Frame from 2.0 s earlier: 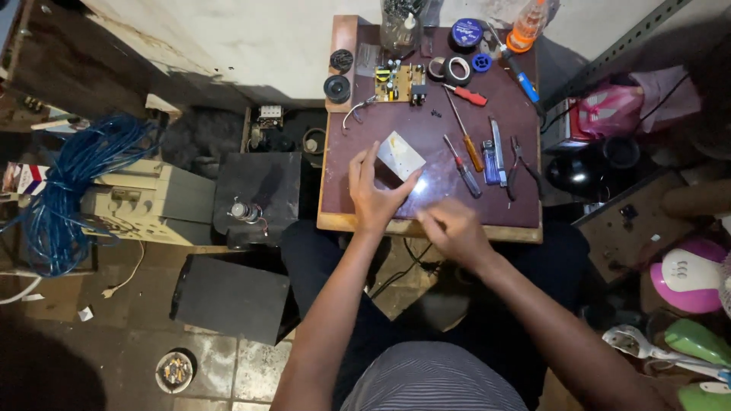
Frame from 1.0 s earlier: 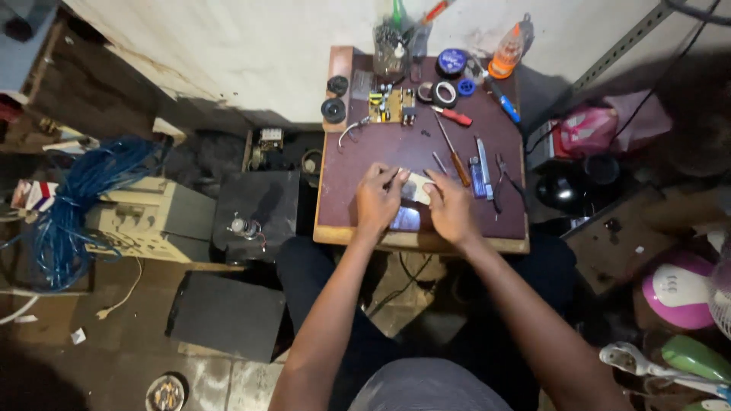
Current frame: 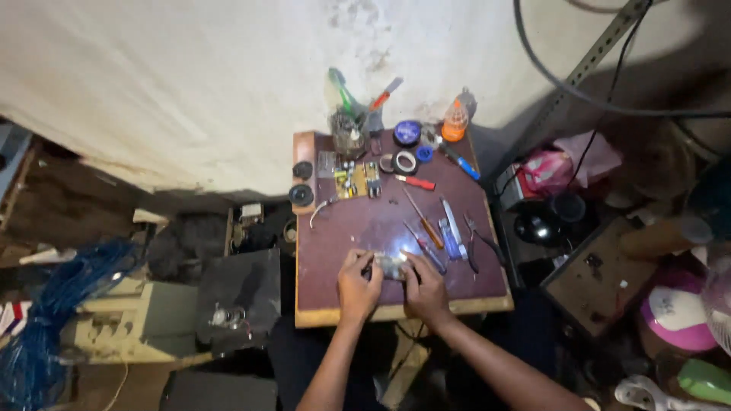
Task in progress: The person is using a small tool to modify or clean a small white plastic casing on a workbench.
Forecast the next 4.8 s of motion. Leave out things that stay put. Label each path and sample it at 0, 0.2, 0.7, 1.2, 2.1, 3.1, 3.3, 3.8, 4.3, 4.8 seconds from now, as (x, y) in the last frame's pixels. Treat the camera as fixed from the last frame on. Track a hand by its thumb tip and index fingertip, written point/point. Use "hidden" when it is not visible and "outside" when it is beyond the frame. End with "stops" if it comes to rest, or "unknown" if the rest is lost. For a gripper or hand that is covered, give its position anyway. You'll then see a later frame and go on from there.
small white plastic casing: (391, 267) (391, 253) (397, 234) (393, 236) (392, 226) (378, 230) stops
slim metal utility knife: (453, 228) (453, 228) (453, 228) (453, 228) (453, 228) (456, 193) (454, 191) (429, 211) (406, 249) (404, 251)
left hand: (378, 262)/(375, 253) (377, 242)/(376, 238) (383, 223)/(381, 216) (379, 227)/(377, 220) (377, 217)/(373, 213) (365, 235)/(359, 238) (375, 258)/(372, 203) (401, 258)/(366, 207) (389, 253)/(369, 209) (385, 253)/(368, 212)
right hand: (403, 266)/(401, 253) (405, 247)/(402, 243) (406, 229)/(405, 219) (401, 230)/(400, 220) (400, 218)/(405, 202) (456, 191)/(456, 185) (458, 193)/(456, 190) (430, 210)/(423, 201) (402, 254)/(392, 244) (401, 256)/(391, 247)

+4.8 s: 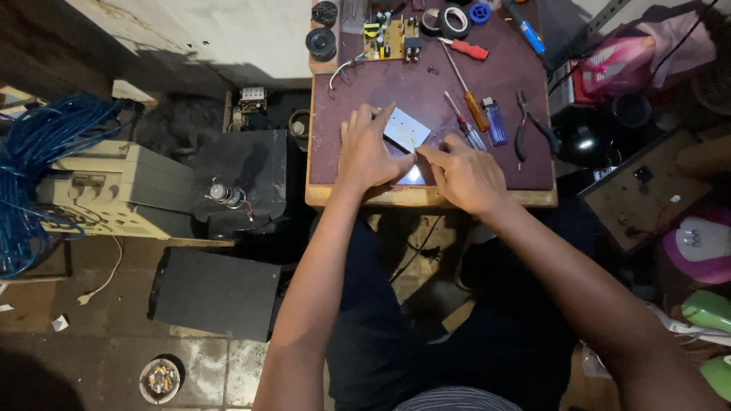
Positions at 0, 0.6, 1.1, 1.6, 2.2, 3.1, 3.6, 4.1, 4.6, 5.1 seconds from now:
slim metal utility knife: (439, 158) (439, 152) (445, 167) (455, 183) (451, 178) (461, 180) (459, 176) (455, 173) (458, 177) (434, 145)
right hand: (433, 164)/(420, 153) (434, 159)/(423, 145) (432, 149)/(431, 154) (428, 149)/(426, 158) stops

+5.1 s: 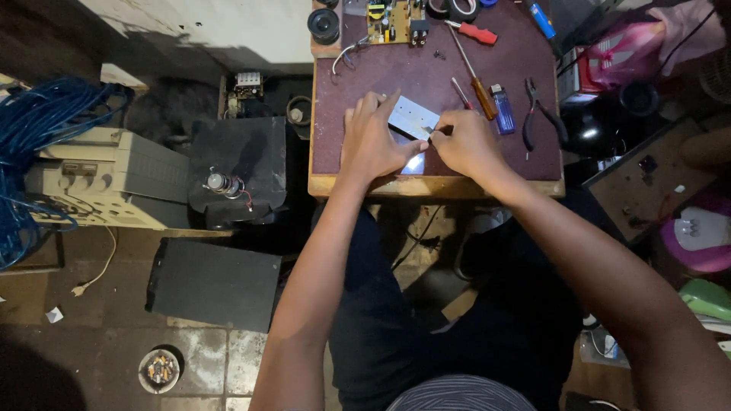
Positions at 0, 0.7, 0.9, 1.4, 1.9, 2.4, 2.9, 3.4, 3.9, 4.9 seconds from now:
slim metal utility knife: (442, 134) (446, 143) (436, 131) (435, 131) (431, 126) (435, 129) (452, 144) (457, 146) stops
right hand: (435, 133)/(431, 137) (436, 132)/(435, 136) (438, 131)/(434, 134) (436, 130)/(435, 135) (441, 125)/(443, 134) (439, 125)/(438, 133) (443, 141)/(436, 141) (439, 142)/(431, 143) (446, 143)/(430, 139) (441, 139)/(429, 136)

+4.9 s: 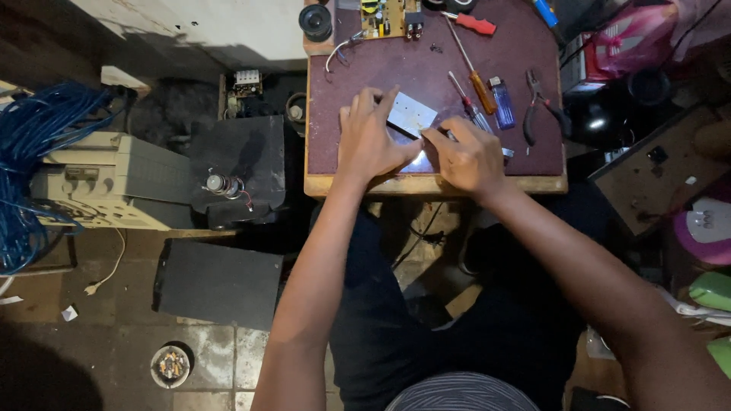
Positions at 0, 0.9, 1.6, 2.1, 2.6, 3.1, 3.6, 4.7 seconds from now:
left hand: (422, 143)/(395, 89) (419, 145)/(395, 88) (421, 143)/(393, 87) (419, 146)/(393, 89) (416, 143)/(395, 90) (416, 147)/(393, 90) (421, 142)/(404, 87) (422, 158)/(375, 97)
right hand: (437, 136)/(425, 134) (437, 136)/(425, 132) (434, 133)/(425, 131) (438, 137)/(427, 133) (435, 130)/(423, 127) (441, 126)/(427, 121) (438, 131)/(438, 113) (431, 139)/(430, 137)

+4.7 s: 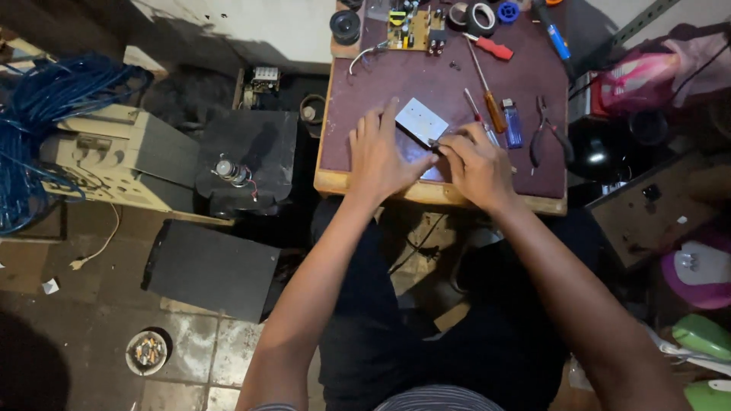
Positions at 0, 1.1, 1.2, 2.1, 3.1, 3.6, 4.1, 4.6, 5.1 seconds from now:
slim metal utility knife: (452, 150) (462, 143) stops
left hand: (432, 165)/(395, 100) (433, 146)/(405, 101) (432, 146)/(405, 101) (436, 147)/(404, 103) stops

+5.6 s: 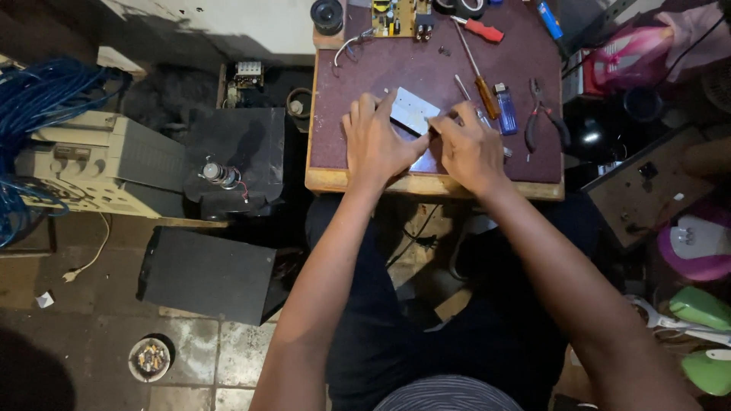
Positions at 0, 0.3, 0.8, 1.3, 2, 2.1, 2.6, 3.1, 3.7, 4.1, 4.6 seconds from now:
slim metal utility knife: (461, 129) (462, 127) (454, 127) (460, 131) (458, 138) (458, 135) (459, 138) (459, 138) (458, 141) (446, 135) (449, 142)
left hand: (432, 137)/(393, 93) (431, 138)/(392, 93) (409, 134)/(411, 85) (405, 129)/(408, 97) stops
right hand: (445, 128)/(433, 128) (447, 125)/(436, 122) (444, 120)/(443, 118) (441, 123)/(441, 124) (433, 131)/(433, 132) (435, 125)/(437, 126) (432, 128)/(432, 131) (437, 125)/(438, 126) (433, 137)/(435, 137) (427, 135)/(436, 126) (427, 142)/(428, 142)

